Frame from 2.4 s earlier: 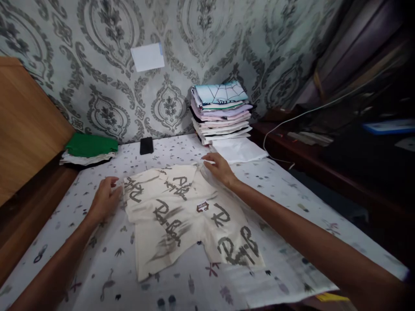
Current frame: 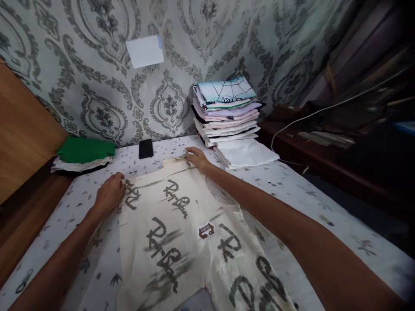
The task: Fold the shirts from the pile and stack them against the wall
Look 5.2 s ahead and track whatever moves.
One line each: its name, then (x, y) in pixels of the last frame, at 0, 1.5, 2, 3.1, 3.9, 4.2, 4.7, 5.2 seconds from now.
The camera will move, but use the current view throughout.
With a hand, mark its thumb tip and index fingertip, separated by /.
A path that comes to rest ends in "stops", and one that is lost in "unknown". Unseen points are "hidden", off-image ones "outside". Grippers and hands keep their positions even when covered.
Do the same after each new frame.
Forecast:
cream shirt with dark lettering: (188, 233) (187, 233) (185, 230) (181, 239) (180, 233) (180, 243) (185, 236) (186, 233)
left hand: (124, 183)/(124, 179) (159, 213)/(158, 193) (140, 261)/(152, 235) (116, 240)/(113, 238) (124, 185)/(124, 181) (155, 210)/(154, 192) (136, 223)/(132, 204) (138, 192)/(136, 182)
right hand: (186, 153)/(184, 150) (201, 191)/(200, 175) (238, 215)/(234, 197) (254, 259)/(253, 251) outside outside outside (189, 199)/(185, 188)

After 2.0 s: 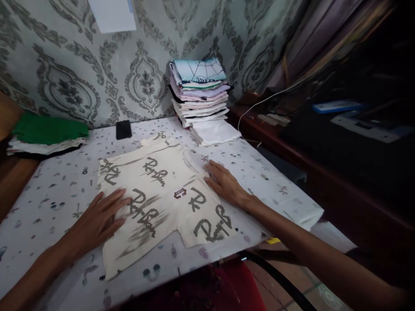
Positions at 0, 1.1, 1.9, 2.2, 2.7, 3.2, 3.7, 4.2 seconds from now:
cream shirt with dark lettering: (163, 195) (159, 201) (159, 198) (158, 202) (163, 198) (166, 199) (165, 198) (164, 196)
left hand: (124, 221)/(134, 201) (99, 207)/(96, 207) (103, 164)/(103, 161) (135, 180)/(134, 166) (118, 194)/(113, 179) (119, 169)/(116, 160) (110, 159)/(109, 153) (104, 159)/(104, 160)
right hand: (206, 179)/(204, 167) (213, 203)/(213, 199) (118, 266)/(118, 270) (114, 302)/(101, 296) (124, 282)/(110, 273) (167, 170)/(164, 162) (161, 136)/(159, 132) (165, 129)/(166, 127)

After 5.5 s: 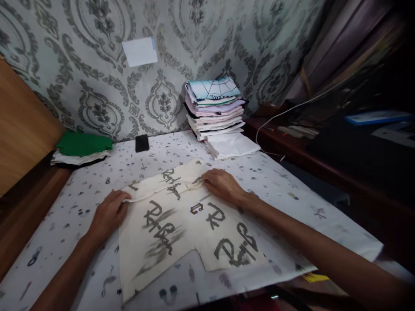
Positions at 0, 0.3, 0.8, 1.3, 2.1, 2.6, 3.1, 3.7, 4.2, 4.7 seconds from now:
cream shirt with dark lettering: (182, 216) (181, 218) (180, 220) (181, 219) (183, 217) (181, 216) (173, 206) (169, 199) stops
left hand: (125, 202)/(131, 199) (127, 192)/(131, 190) (147, 195)/(143, 179) (177, 202)/(177, 177) (168, 263)/(179, 230) (135, 284)/(147, 276) (128, 244)/(128, 245) (133, 222)/(132, 214) (129, 222)/(124, 213) (130, 223)/(131, 213)
right hand: (206, 182)/(203, 184) (198, 171)/(196, 176) (185, 172)/(186, 161) (190, 176)/(190, 163) (242, 208)/(236, 200) (265, 258)/(249, 255) (220, 187)/(222, 189) (205, 173)/(203, 167) (203, 176)/(202, 171) (228, 176)/(225, 181)

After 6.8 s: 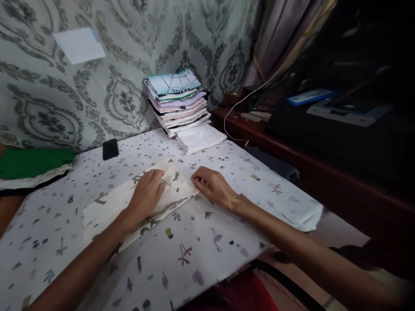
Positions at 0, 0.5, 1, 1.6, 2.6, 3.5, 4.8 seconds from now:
cream shirt with dark lettering: (139, 204) (141, 201) (137, 205) (139, 205) (137, 201) (154, 196) (153, 192)
left hand: (165, 181)/(165, 173) (165, 207)/(161, 187) (120, 249)/(115, 220) (103, 222)/(103, 205) (86, 199)/(87, 196) (131, 184)/(127, 183) (122, 184)/(128, 180)
right hand: (193, 178)/(190, 183) (160, 193)/(157, 178) (160, 195)/(154, 180) (161, 194)/(156, 181) (99, 259)/(92, 261) (141, 203)/(140, 223) (120, 268)/(111, 249)

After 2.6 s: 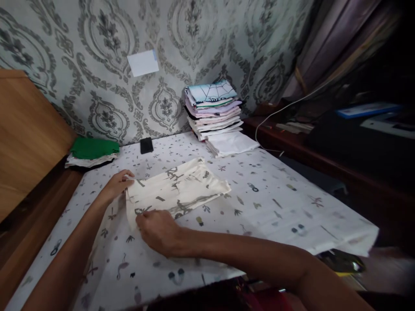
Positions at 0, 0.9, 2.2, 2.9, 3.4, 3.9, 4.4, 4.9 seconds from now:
cream shirt with dark lettering: (174, 190) (188, 188) (187, 185) (186, 186) (187, 187) (192, 183) (208, 180) (206, 176)
left hand: (135, 180)/(133, 179) (167, 176)/(164, 174) (160, 174)/(165, 172) (148, 188)/(145, 182) (154, 192)/(150, 189) unknown
right hand: (146, 228)/(140, 228) (181, 191)/(180, 207) (161, 240)/(152, 224) (185, 213)/(182, 212) (192, 207)/(188, 214) (197, 172)/(183, 175) (208, 174)/(198, 166) (215, 171)/(207, 156)

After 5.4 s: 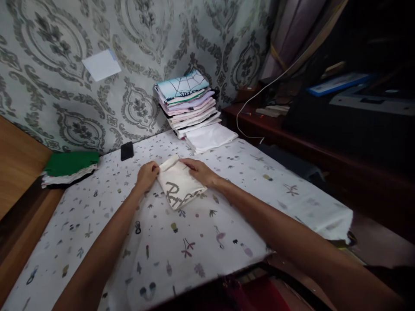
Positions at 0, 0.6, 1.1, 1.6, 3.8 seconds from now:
cream shirt with dark lettering: (180, 183) (182, 184) (180, 183) (183, 176) (213, 135)
left hand: (158, 168)/(160, 169) (180, 161)/(183, 156) (158, 180)/(154, 179) (176, 186)/(172, 177) (59, 159)/(61, 157)
right hand: (191, 171)/(178, 161) (175, 195)/(170, 192) (178, 164)/(171, 156) unknown

